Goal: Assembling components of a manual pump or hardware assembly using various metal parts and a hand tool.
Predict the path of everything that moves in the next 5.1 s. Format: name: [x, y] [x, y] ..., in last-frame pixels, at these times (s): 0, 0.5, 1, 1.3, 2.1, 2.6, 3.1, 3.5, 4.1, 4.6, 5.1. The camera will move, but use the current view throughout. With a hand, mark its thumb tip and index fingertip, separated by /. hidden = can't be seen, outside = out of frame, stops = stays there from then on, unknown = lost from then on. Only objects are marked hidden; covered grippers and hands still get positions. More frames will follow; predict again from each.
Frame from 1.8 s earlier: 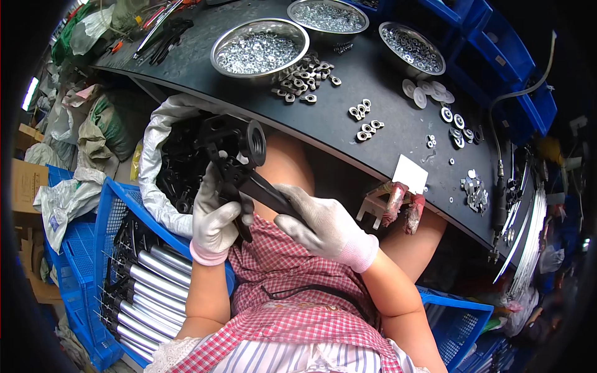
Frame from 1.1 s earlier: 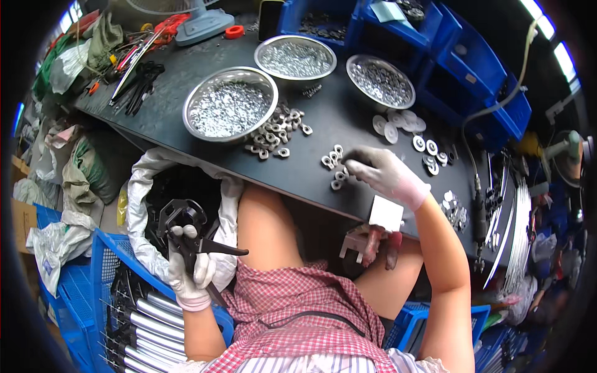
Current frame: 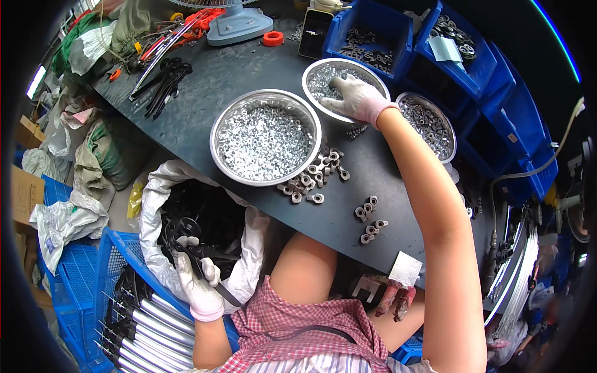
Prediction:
black caulking gun handle frame: [194, 252] [186, 264] [184, 265] [185, 262] [195, 266] [197, 269] [202, 265] [202, 266] [200, 265] [214, 268] [339, 280]
handful of small springs: hidden [335, 88] [359, 103] [380, 174] [384, 179] [377, 176] [381, 178] [382, 178] [385, 184] stops
small coil spring: hidden hidden hidden hidden hidden hidden hidden hidden hidden [408, 176] [362, 300]
left hand: [175, 255]/[181, 238] [168, 268]/[172, 249] [165, 267]/[169, 248] [166, 266]/[171, 243] [177, 270]/[179, 251] [179, 273]/[182, 252] [184, 267]/[187, 249] [184, 266]/[188, 248] [184, 268]/[185, 250] [198, 272]/[200, 250] [351, 311]/[349, 271]
right hand: [323, 102]/[337, 86] [329, 85]/[337, 77] [350, 107]/[363, 106] [373, 174]/[380, 169] [379, 184]/[376, 167] [375, 173]/[373, 160] [383, 171]/[378, 158] [387, 167]/[379, 147] [405, 166]/[392, 153] [406, 180]/[408, 168] [367, 310]/[374, 296]

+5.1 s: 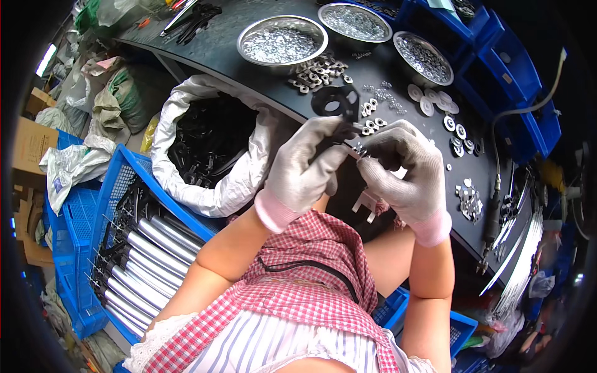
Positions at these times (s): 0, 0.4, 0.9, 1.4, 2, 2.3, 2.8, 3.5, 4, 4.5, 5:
black caulking gun handle frame: [336, 119] [408, 146] [445, 172] [401, 177] [363, 155] [360, 154] [361, 160] [399, 144] [388, 134] [391, 139] [399, 142]
small coil spring: [359, 150] [416, 174] [445, 199] [390, 207] [353, 189] [351, 188] [352, 190] [401, 169] [390, 157] [391, 162] hidden
flat metal release lever: hidden hidden hidden hidden hidden hidden [476, 191] [400, 198] [396, 197] [389, 199] [396, 183]
left hand: [347, 149]/[347, 123] [405, 178]/[409, 148] [427, 211]/[437, 192] [379, 205]/[394, 192] [348, 183]/[363, 170] [345, 181]/[359, 170] [347, 186]/[363, 175] [391, 168]/[401, 157] [380, 158]/[389, 148] [378, 164]/[390, 155] [388, 174]/[396, 160]
right hand: [365, 161]/[371, 150] [408, 183]/[416, 178] [442, 203]/[443, 199] [476, 236]/[473, 228] [505, 211]/[503, 210] [470, 195]/[481, 192] [476, 190]/[478, 188] [391, 205]/[400, 192] [408, 190]/[395, 193] [400, 186]/[389, 194] [407, 181]/[398, 181]

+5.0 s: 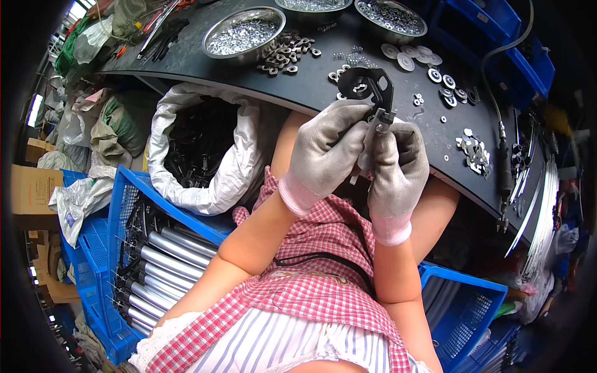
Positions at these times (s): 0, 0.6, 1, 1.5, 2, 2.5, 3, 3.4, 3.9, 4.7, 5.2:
black caulking gun handle frame: [368, 95] [270, 139] [237, 136] [329, 103] [381, 118] [404, 127] [431, 135] [431, 143] [407, 159] [344, 110] [340, 129]
flat metal release lever: [373, 138] [282, 166] [247, 160] [335, 133] hidden hidden hidden hidden [404, 192] [341, 130] [294, 144]
metal ring-shaped drive plate: hidden hidden [354, 70] [367, 88] [386, 104] [407, 123] [426, 144] [433, 148] hidden hidden [349, 129]
left hand: [363, 131]/[370, 115] [291, 188]/[273, 149] [257, 173]/[238, 145] [320, 155]/[302, 86] [375, 177]/[403, 136] [388, 187]/[428, 142] [398, 171]/[433, 159] [403, 184]/[443, 173] [383, 185]/[405, 147] [337, 153]/[340, 95] [303, 154]/[282, 115]
right hand: [382, 132]/[375, 136] [335, 61]/[341, 56] [357, 71]/[344, 63] [365, 91]/[367, 81] [414, 138]/[419, 130] [417, 162]/[428, 152] [420, 158]/[420, 140] [422, 154]/[434, 136] [412, 202]/[425, 167] [527, 247]/[518, 252] [553, 263]/[550, 247]

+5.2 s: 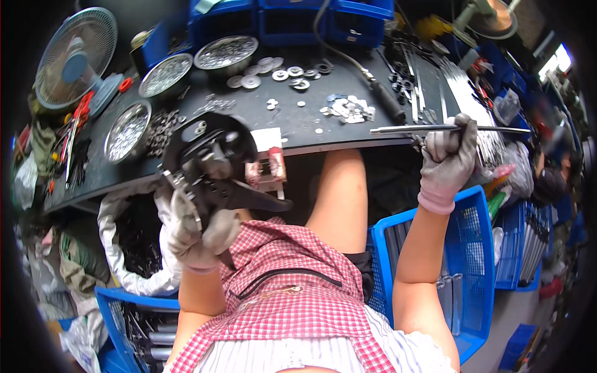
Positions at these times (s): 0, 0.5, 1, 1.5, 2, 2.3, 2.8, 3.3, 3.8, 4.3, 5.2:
black caulking gun handle frame: [210, 168] [231, 182] [241, 175] [245, 175] [240, 191] [236, 204] [239, 210] [244, 206] [247, 218] [156, 225] [222, 204]
small coil spring: hidden [203, 186] [214, 176] [220, 171] [219, 182] [217, 193] [222, 197] [224, 196] [228, 209] [136, 224] [197, 207]
flat metal release lever: [185, 198] [202, 201] [213, 190] [219, 185] [216, 190] [213, 199] [217, 202] [220, 202] [226, 217] [137, 235] [195, 218]
metal ring-shaped drive plate: [216, 163] [234, 175] [243, 171] [248, 170] [243, 188] [240, 203] [243, 203] [246, 200] [251, 213] [153, 216] [223, 201]
long steel rod: [450, 129] [365, 134] [363, 141] [342, 156] [324, 196] [324, 225] [322, 226] [318, 197] [287, 218] [214, 195] [184, 211]
left hand: [195, 201]/[166, 182] [195, 239]/[243, 161] [203, 212]/[234, 155] [204, 199]/[248, 159] [201, 197]/[241, 183] [197, 206]/[233, 190] [207, 204]/[245, 205] [210, 198]/[250, 202] [209, 218]/[253, 218] [130, 235]/[153, 212] [186, 218]/[225, 196]
right hand: [477, 126]/[458, 118] [423, 123]/[397, 117] [394, 142]/[374, 130] [356, 153]/[346, 149] [335, 207]/[324, 207] [325, 255]/[321, 246] [325, 245]/[308, 242] [330, 185]/[320, 205] [322, 216]/[312, 192] [398, 144]/[378, 142] [323, 180]/[291, 167]

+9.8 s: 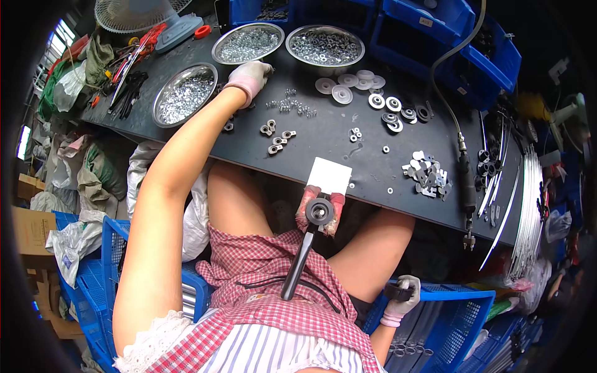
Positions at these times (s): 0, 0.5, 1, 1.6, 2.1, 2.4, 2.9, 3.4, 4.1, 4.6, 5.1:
large black ribbed cap: [398, 292] [395, 287] [394, 286] [439, 245] [425, 109] [418, 111] [346, 245] [382, 228] [325, 211] stops
long coil spring: hidden hidden [275, 78] [319, 213] [325, 216] [324, 214] hidden hidden hidden hidden hidden
black round washer disc: hidden hidden hidden [420, 114] [417, 105] [416, 101] [321, 212] [325, 213] hidden hidden hidden
black threaded plastic bushing: hidden hidden hidden hidden hidden hidden hidden hidden hidden [492, 158] [464, 168]
left hand: [259, 80]/[264, 76] [267, 74]/[264, 68] [276, 78]/[264, 73] [315, 216]/[321, 208] [323, 225]/[323, 210] [329, 220]/[325, 212] [331, 246]/[324, 179] [325, 227]/[328, 195] [328, 234]/[327, 188] [326, 232]/[318, 193] [330, 232]/[318, 189]
right hand: [405, 279]/[401, 284] [400, 274]/[400, 280] [399, 272]/[398, 279] [444, 214]/[446, 195] [419, 106]/[414, 97] [420, 107]/[418, 99] [335, 236]/[331, 217] [372, 217]/[374, 196] [357, 198]/[356, 181] [486, 156]/[492, 156] [468, 184]/[465, 153]

